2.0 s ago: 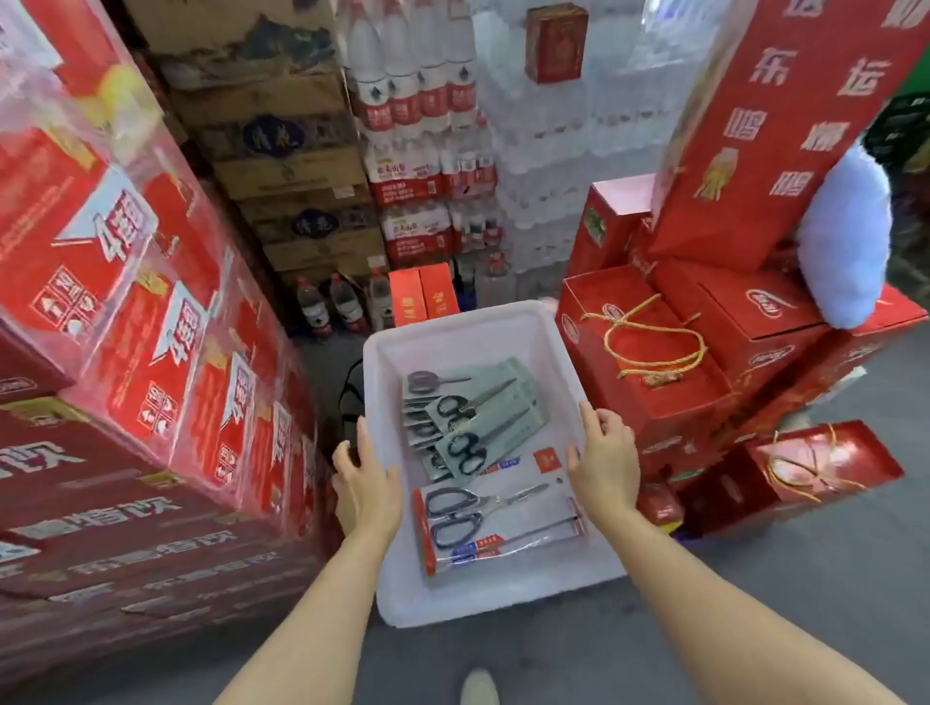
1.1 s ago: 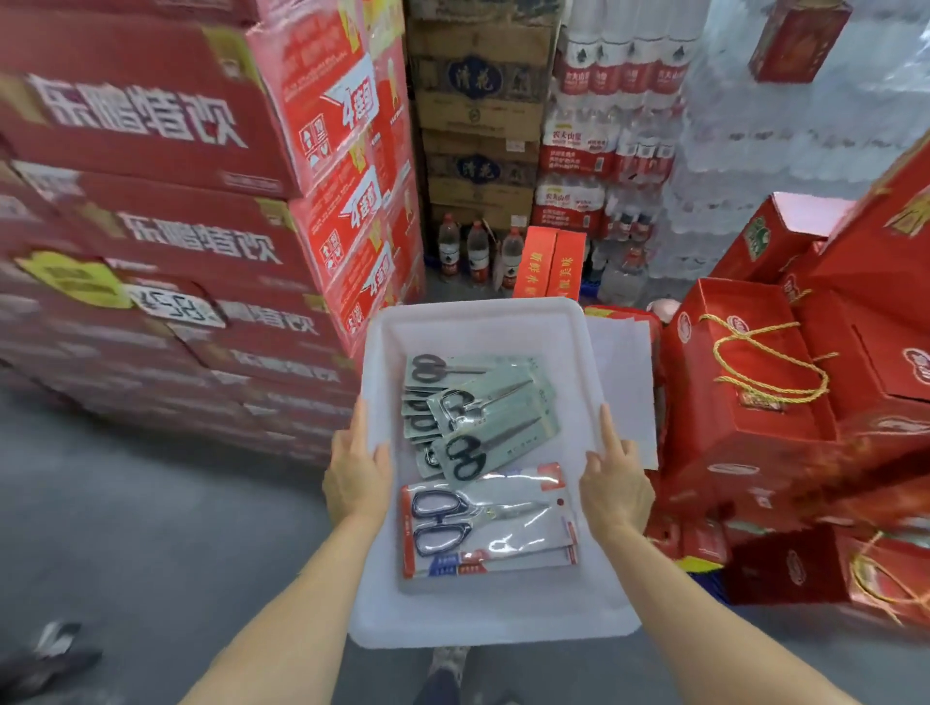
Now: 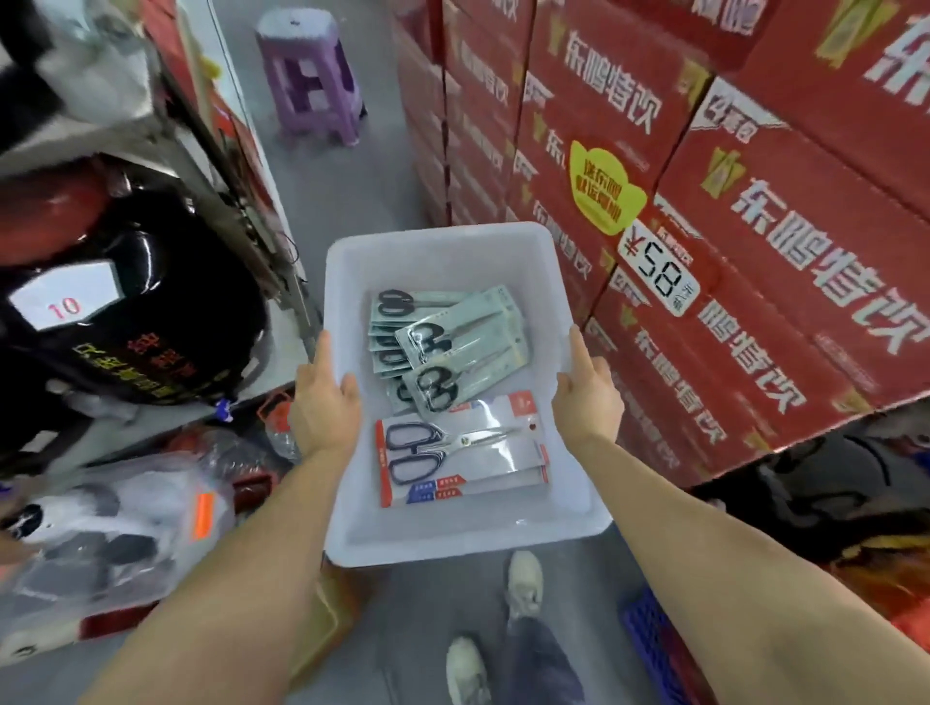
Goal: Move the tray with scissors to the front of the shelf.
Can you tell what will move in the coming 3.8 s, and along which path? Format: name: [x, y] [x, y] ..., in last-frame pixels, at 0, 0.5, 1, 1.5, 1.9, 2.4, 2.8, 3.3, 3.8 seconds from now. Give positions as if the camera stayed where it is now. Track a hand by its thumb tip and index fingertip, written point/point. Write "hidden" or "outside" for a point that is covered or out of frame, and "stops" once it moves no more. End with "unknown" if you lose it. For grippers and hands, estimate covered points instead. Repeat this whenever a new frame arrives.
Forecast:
white plastic tray: [456, 392] [408, 201] [354, 69] outside outside outside outside outside outside
large scissors on red-and-white card: [458, 445] [419, 260] [366, 127] [324, 47] [291, 8] outside outside outside [286, 7]
large scissors on red-and-white card: [468, 484] [432, 287] [378, 147] [334, 62] [299, 21] outside outside outside [291, 13]
small scissors in green pack: [466, 374] [415, 202] [362, 81] [316, 9] outside outside outside outside outside
small scissors in green pack: [455, 329] [402, 176] [353, 67] [306, 1] outside outside outside outside outside
left hand: [346, 375]/[323, 332] [315, 217]/[287, 183] [281, 90]/[255, 63] [247, 21]/outside outside outside outside outside [249, 1]/outside
right hand: [572, 374]/[579, 325] [497, 189]/[498, 149] [430, 67]/[429, 35] outside outside outside outside outside outside

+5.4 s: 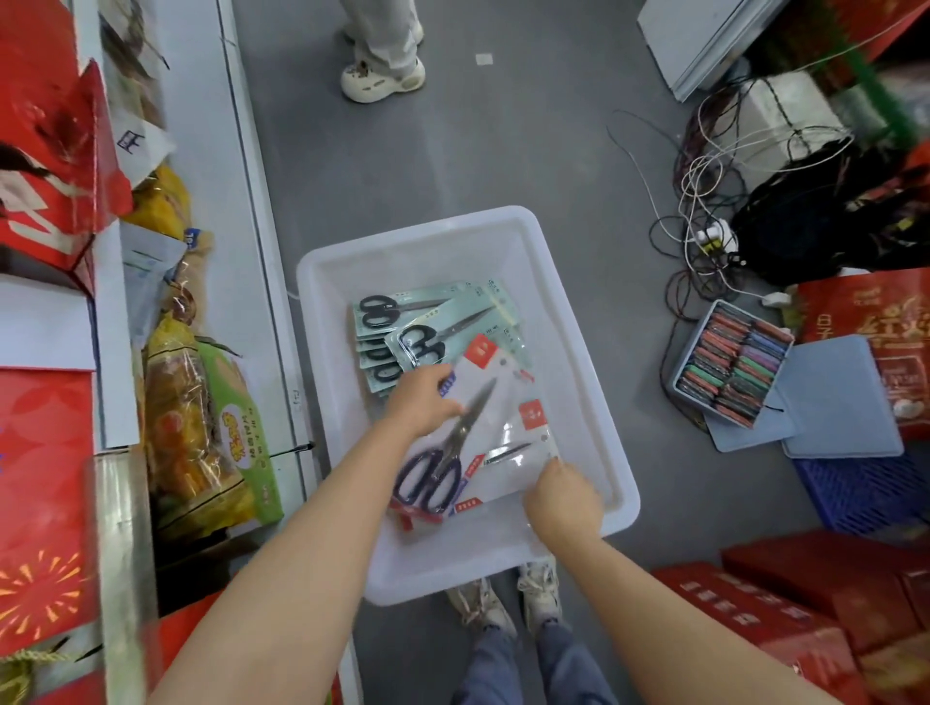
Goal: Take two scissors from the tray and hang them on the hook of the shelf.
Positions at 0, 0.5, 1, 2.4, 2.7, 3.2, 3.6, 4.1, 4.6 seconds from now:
large scissors on red-and-white card: [459, 429] [421, 433] [419, 426] hidden hidden hidden hidden hidden hidden
large scissors on red-and-white card: [501, 459] [495, 441] [489, 423] hidden hidden hidden hidden hidden hidden
left hand: [464, 410]/[454, 393] [419, 406]/[408, 388] [404, 399]/[401, 384] unknown

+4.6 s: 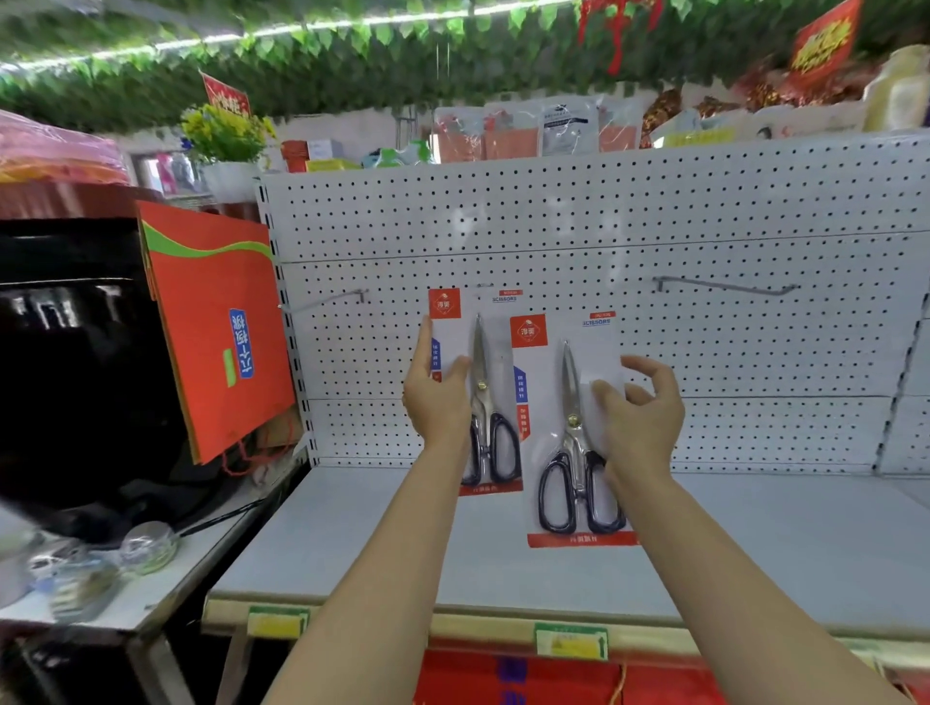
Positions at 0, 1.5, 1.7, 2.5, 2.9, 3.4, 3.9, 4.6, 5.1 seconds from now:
large scissors on red-and-white card: [573, 427] [488, 397] [487, 396] [490, 371] stops
left hand: [466, 361]/[426, 319] [496, 314]/[482, 278] [490, 328]/[475, 288] [489, 336]/[472, 284] [498, 372]/[461, 301] [690, 484]/[652, 423] outside outside outside
right hand: [598, 387]/[617, 362] [513, 361]/[529, 339] [512, 363]/[528, 343] [509, 347]/[517, 347] [576, 369]/[595, 337] [818, 483]/[830, 433] outside outside outside

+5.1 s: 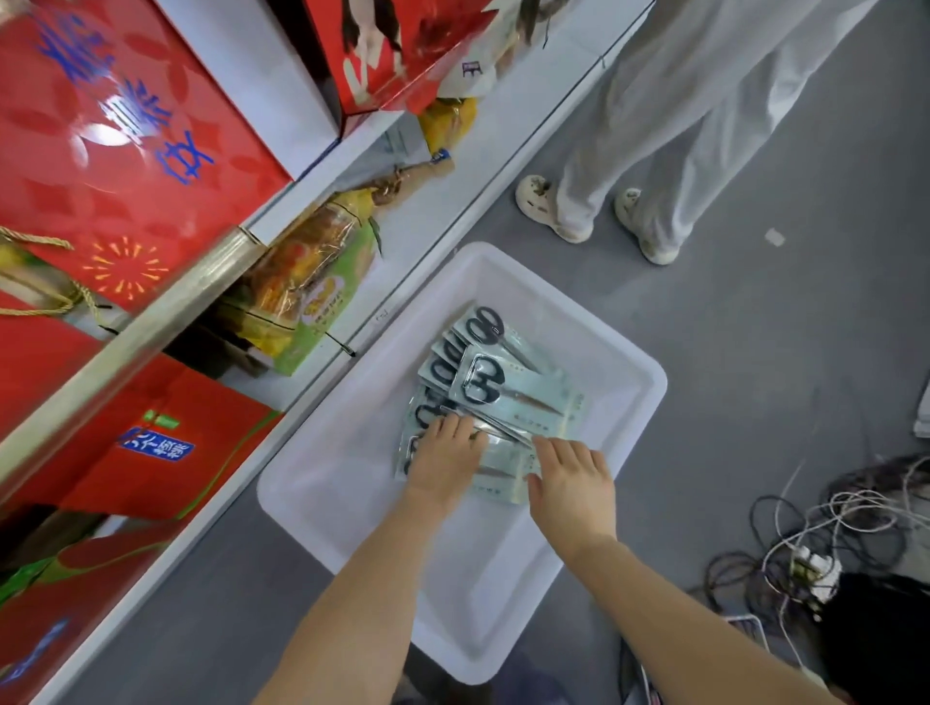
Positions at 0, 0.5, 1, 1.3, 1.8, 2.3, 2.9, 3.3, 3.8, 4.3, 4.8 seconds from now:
small scissors in green pack: [491, 465] [525, 408] [576, 446] [548, 430] outside hidden hidden hidden hidden hidden hidden
small scissors in green pack: [513, 392] [513, 392] [513, 381] [492, 353] hidden hidden hidden hidden hidden hidden hidden
left hand: [455, 467]/[472, 443] [514, 419]/[507, 406] [504, 397]/[525, 362] [492, 365]/[481, 344] outside unknown
right hand: [549, 491]/[542, 458] [524, 432]/[532, 428] [587, 458]/[585, 457] [562, 437]/[559, 414] [60, 295]/[57, 238] unknown

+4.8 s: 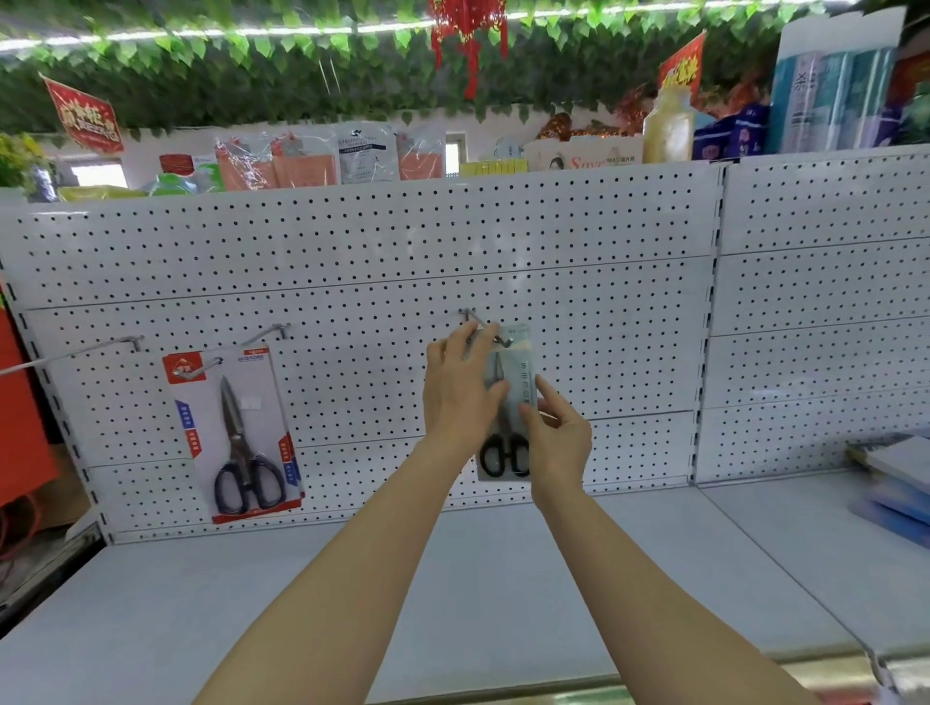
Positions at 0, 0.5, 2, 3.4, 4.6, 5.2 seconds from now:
small scissors in green pack: [507, 404] [491, 393] stops
small scissors in green pack: hidden hidden outside outside outside [651, 565]
small scissors in green pack: hidden hidden hidden outside outside [861, 648]
left hand: [504, 379]/[489, 321] [528, 427]/[494, 350] outside outside outside [652, 580]/[575, 496]
right hand: [524, 406]/[536, 376] [573, 435]/[601, 392] outside outside outside [853, 613]/[893, 542]

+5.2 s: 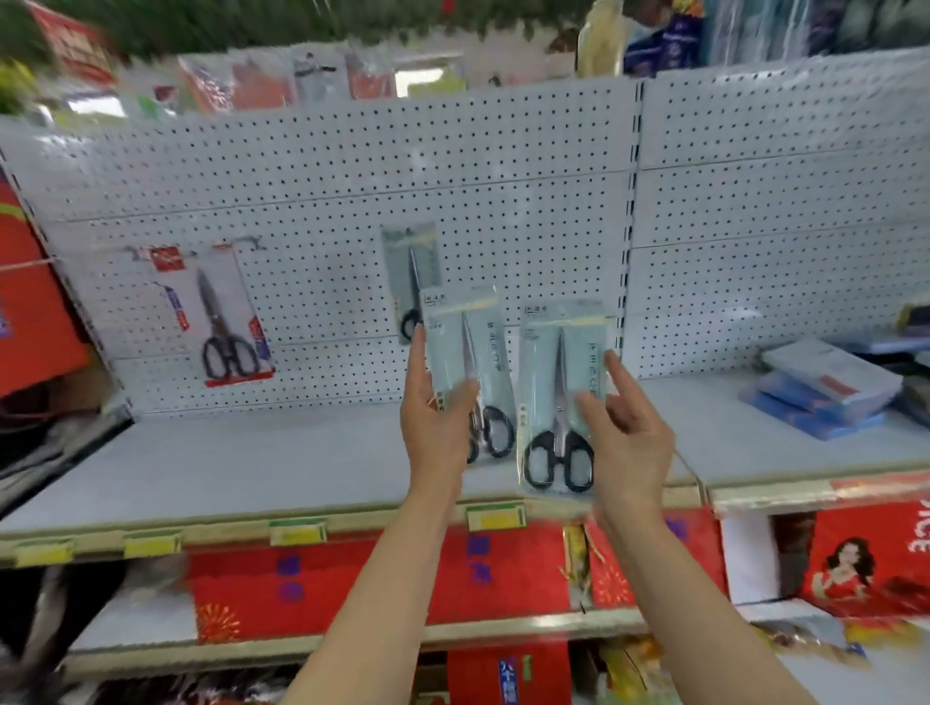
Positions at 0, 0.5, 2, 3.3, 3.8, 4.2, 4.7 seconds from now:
small scissors in green pack: [472, 375] [418, 286] hidden hidden hidden hidden hidden
small scissors in green pack: [561, 398] [476, 308] [416, 294] [419, 292] [421, 295] [421, 295] hidden
left hand: [473, 385]/[422, 329] [426, 288]/[379, 238] [420, 255]/[402, 213] [423, 269]/[407, 223] [413, 266]/[392, 215] [574, 439]/[552, 378] outside
right hand: [582, 392]/[612, 347] [497, 299]/[519, 261] [429, 287]/[442, 254] [434, 294]/[446, 267] [470, 284]/[495, 243] [643, 442]/[672, 385] outside

